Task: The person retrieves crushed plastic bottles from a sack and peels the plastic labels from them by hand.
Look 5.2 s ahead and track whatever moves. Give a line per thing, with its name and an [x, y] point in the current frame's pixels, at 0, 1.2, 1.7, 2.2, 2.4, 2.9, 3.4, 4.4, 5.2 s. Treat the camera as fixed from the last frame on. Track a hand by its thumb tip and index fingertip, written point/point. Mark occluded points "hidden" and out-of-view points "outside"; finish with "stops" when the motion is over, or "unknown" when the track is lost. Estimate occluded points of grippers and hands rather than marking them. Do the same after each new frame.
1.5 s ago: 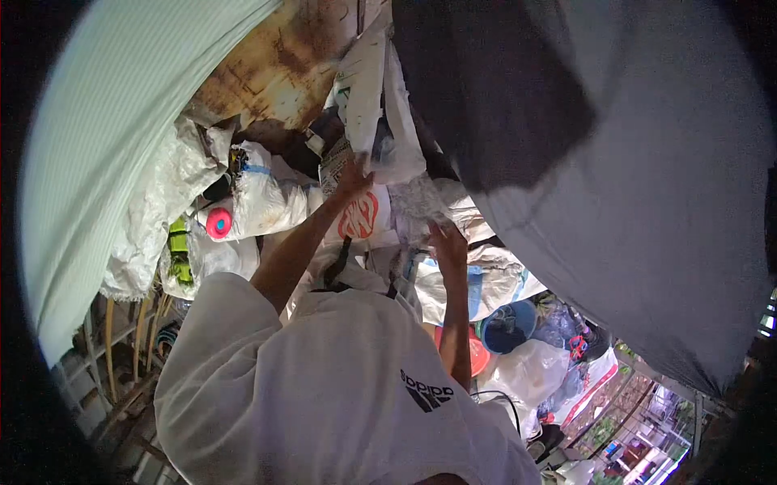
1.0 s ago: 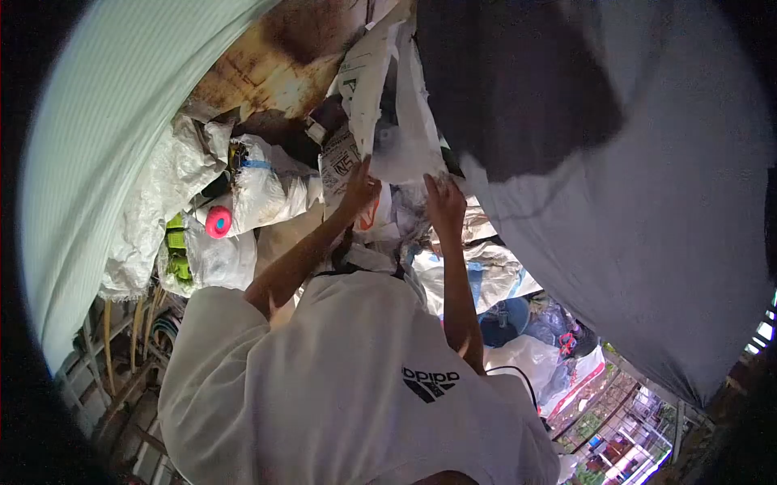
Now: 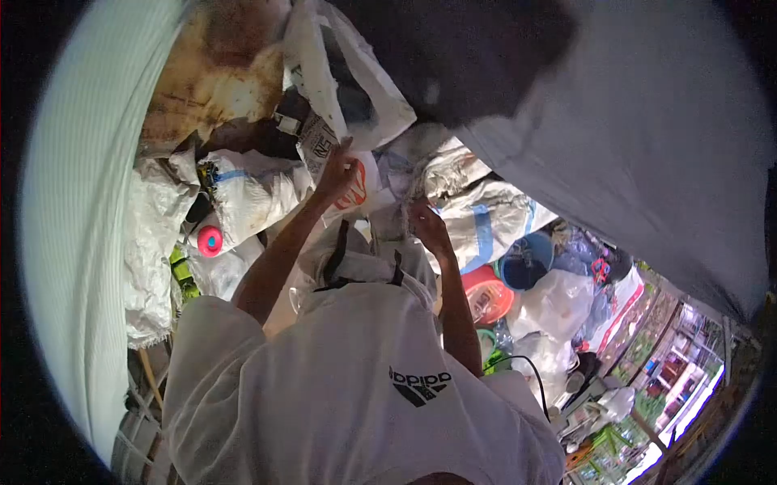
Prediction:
white sack with red logo: [346, 182] [364, 182] [359, 198] [367, 174] stops
large white sack with blue stripes: [476, 218] [476, 218] [476, 218] [490, 220] [481, 216] [477, 234] [468, 236] [459, 218] [468, 223]
left hand: [355, 161]/[351, 137] [369, 179]/[366, 172] [341, 162]/[332, 155] [428, 203]/[433, 186] [432, 220]/[439, 212] [436, 238]/[462, 224] [450, 234]/[443, 226] [449, 197]/[444, 191] [473, 201]/[472, 188]
right hand: [411, 213]/[412, 205] [427, 266]/[427, 259] [446, 255]/[440, 253] [479, 200]/[481, 193] [465, 200]/[471, 184] [475, 279]/[471, 270] [470, 246]/[475, 238] [446, 358]/[434, 349] [496, 195]/[500, 190]

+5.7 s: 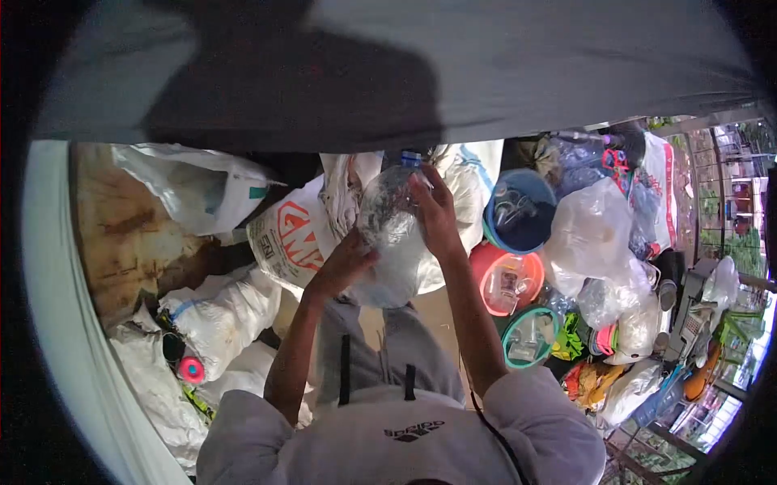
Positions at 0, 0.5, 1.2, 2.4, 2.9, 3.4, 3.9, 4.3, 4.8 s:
crushed clear plastic bottle with blue neck ring: [393, 233] [411, 408] [376, 456] [348, 441] [396, 279] [425, 147] [443, 194] [475, 169] [347, 231]
left hand: [378, 254]/[373, 220] [439, 405]/[389, 313] [373, 467]/[306, 396] [331, 439]/[235, 369] [356, 386]/[333, 295] [371, 391]/[358, 315] [376, 363]/[374, 319] [367, 405]/[369, 335] [386, 415]/[365, 335]
right hand: [413, 179]/[415, 165] [508, 333]/[482, 281] [375, 448]/[365, 381] [383, 436]/[358, 380] [436, 355]/[433, 289] [492, 347]/[453, 311] [491, 339]/[455, 307] [460, 368]/[438, 333] [423, 380]/[415, 347]

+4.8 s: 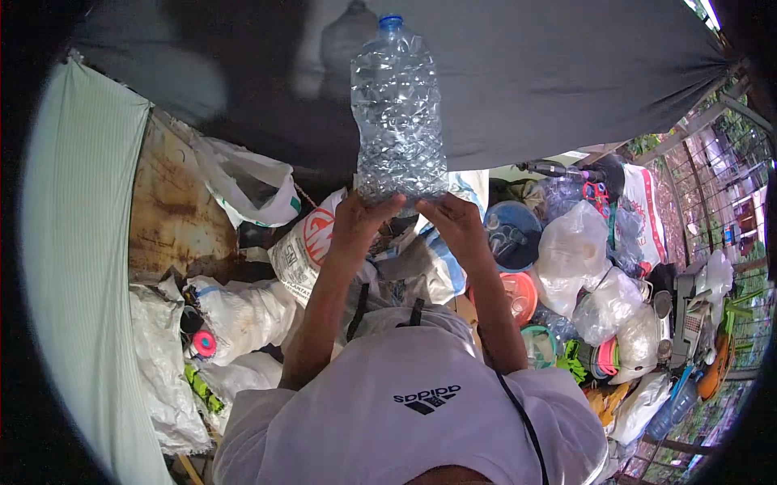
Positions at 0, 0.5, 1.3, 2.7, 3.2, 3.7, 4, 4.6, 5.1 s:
crushed clear plastic bottle with blue neck ring: [398, 118] [397, 104] [393, 120] [403, 193] [396, 207] [388, 199] [379, 193] [324, 147] [334, 179]
left hand: [403, 197]/[394, 184] [398, 200]/[387, 188] [371, 212]/[366, 183] [379, 195]/[388, 183] [366, 201]/[376, 185] [350, 184]/[366, 188] [337, 170]/[358, 163] [283, 138]/[299, 123] [297, 167]/[305, 148]
right hand: [421, 206]/[417, 201] [413, 207]/[420, 203] [441, 173]/[429, 165] [433, 195]/[422, 181] [428, 196]/[411, 185] [419, 183]/[416, 195] [402, 167]/[414, 183] [338, 117]/[324, 109] [366, 136]/[356, 142]

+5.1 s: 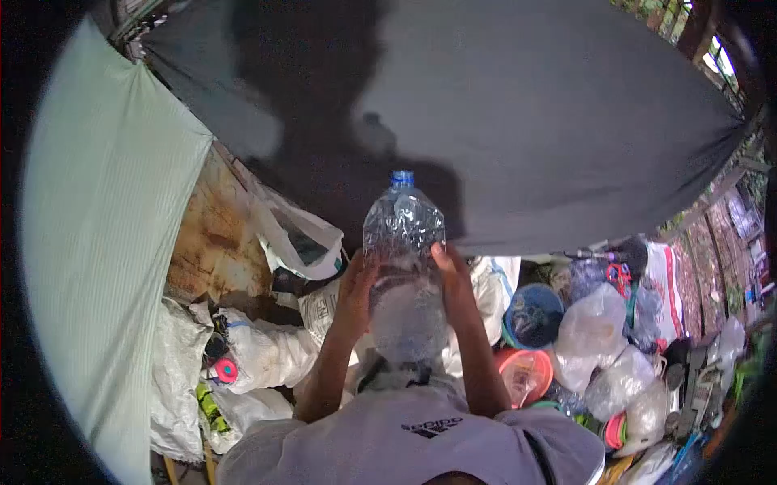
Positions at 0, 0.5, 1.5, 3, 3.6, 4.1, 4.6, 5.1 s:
crushed clear plastic bottle with blue neck ring: [406, 273] [425, 284] [398, 251] [403, 245] [409, 260] [404, 272] [403, 277] [405, 297]
left hand: [377, 259]/[381, 241] [396, 263]/[411, 253] [365, 236]/[382, 231] [386, 251]/[395, 230] [394, 251]/[400, 235] [394, 250]/[394, 232] [408, 266]/[399, 231] [413, 261]/[411, 240]
right hand: [437, 245]/[425, 244] [459, 286]/[459, 273] [428, 265]/[426, 247] [423, 250]/[417, 243] [433, 261]/[423, 256] [437, 251]/[432, 237] [431, 261]/[430, 247] [439, 261]/[439, 254]

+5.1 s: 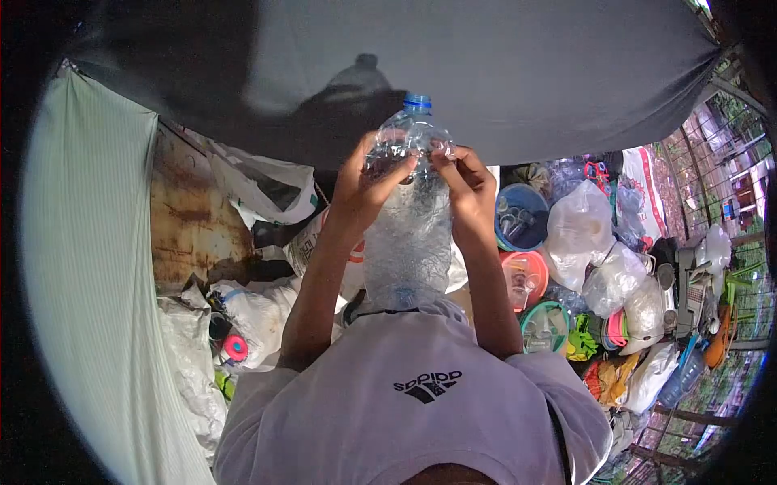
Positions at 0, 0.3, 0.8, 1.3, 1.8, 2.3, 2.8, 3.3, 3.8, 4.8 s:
crushed clear plastic bottle with blue neck ring: [409, 204] [409, 202] [415, 200] [417, 199] [410, 198] [404, 196] [412, 197] [410, 193] [393, 190] [398, 196]
left hand: [411, 161]/[403, 140] [413, 166]/[403, 144] [416, 161]/[401, 132] [414, 155]/[400, 128] [404, 146]/[395, 119] [390, 138]/[381, 121] [403, 147]/[395, 123] [391, 134]/[390, 123] [370, 135]/[368, 122] [396, 148]/[387, 128]
right hand: [440, 157]/[436, 150] [439, 160]/[437, 154] [435, 164]/[437, 157] [436, 159]/[441, 153] [438, 160]/[444, 153] [427, 159]/[436, 150] [430, 152]/[438, 147] [426, 149]/[435, 143] [406, 150]/[416, 143] [413, 155]/[420, 148]

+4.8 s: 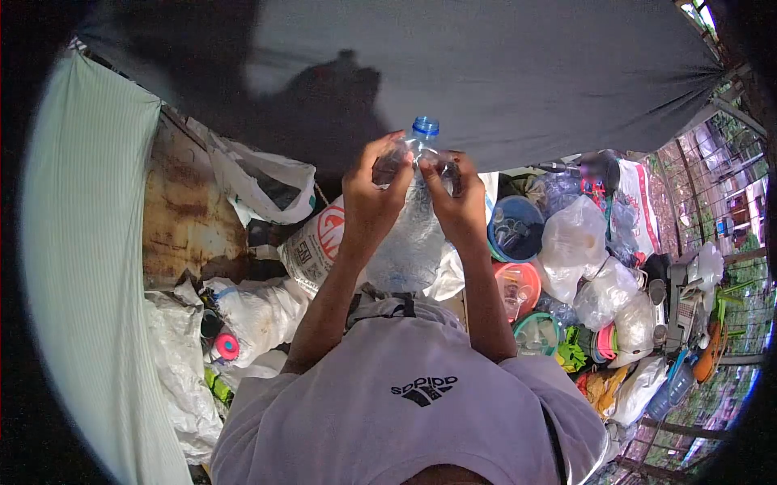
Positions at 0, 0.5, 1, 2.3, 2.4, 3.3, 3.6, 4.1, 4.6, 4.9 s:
crushed clear plastic bottle with blue neck ring: [408, 206] [421, 197] [413, 183] [403, 205] [402, 205] [411, 207] [412, 211] [416, 229] [415, 239] [411, 212]
left hand: [410, 159]/[401, 137] [403, 161]/[401, 146] [395, 158]/[395, 148] [396, 154]/[399, 151] [397, 159]/[398, 155] [403, 169]/[404, 160] [398, 166]/[393, 145] [417, 196]/[406, 167] [420, 202]/[413, 170] [419, 189]/[394, 146]
right hand: [425, 166]/[432, 159] [440, 166]/[443, 156] [436, 167]/[465, 143] [435, 173]/[442, 160] [434, 173]/[441, 161] [439, 172]/[465, 143] [442, 177]/[444, 156] [425, 186]/[431, 178] [430, 191]/[424, 189] [425, 194]/[417, 191]

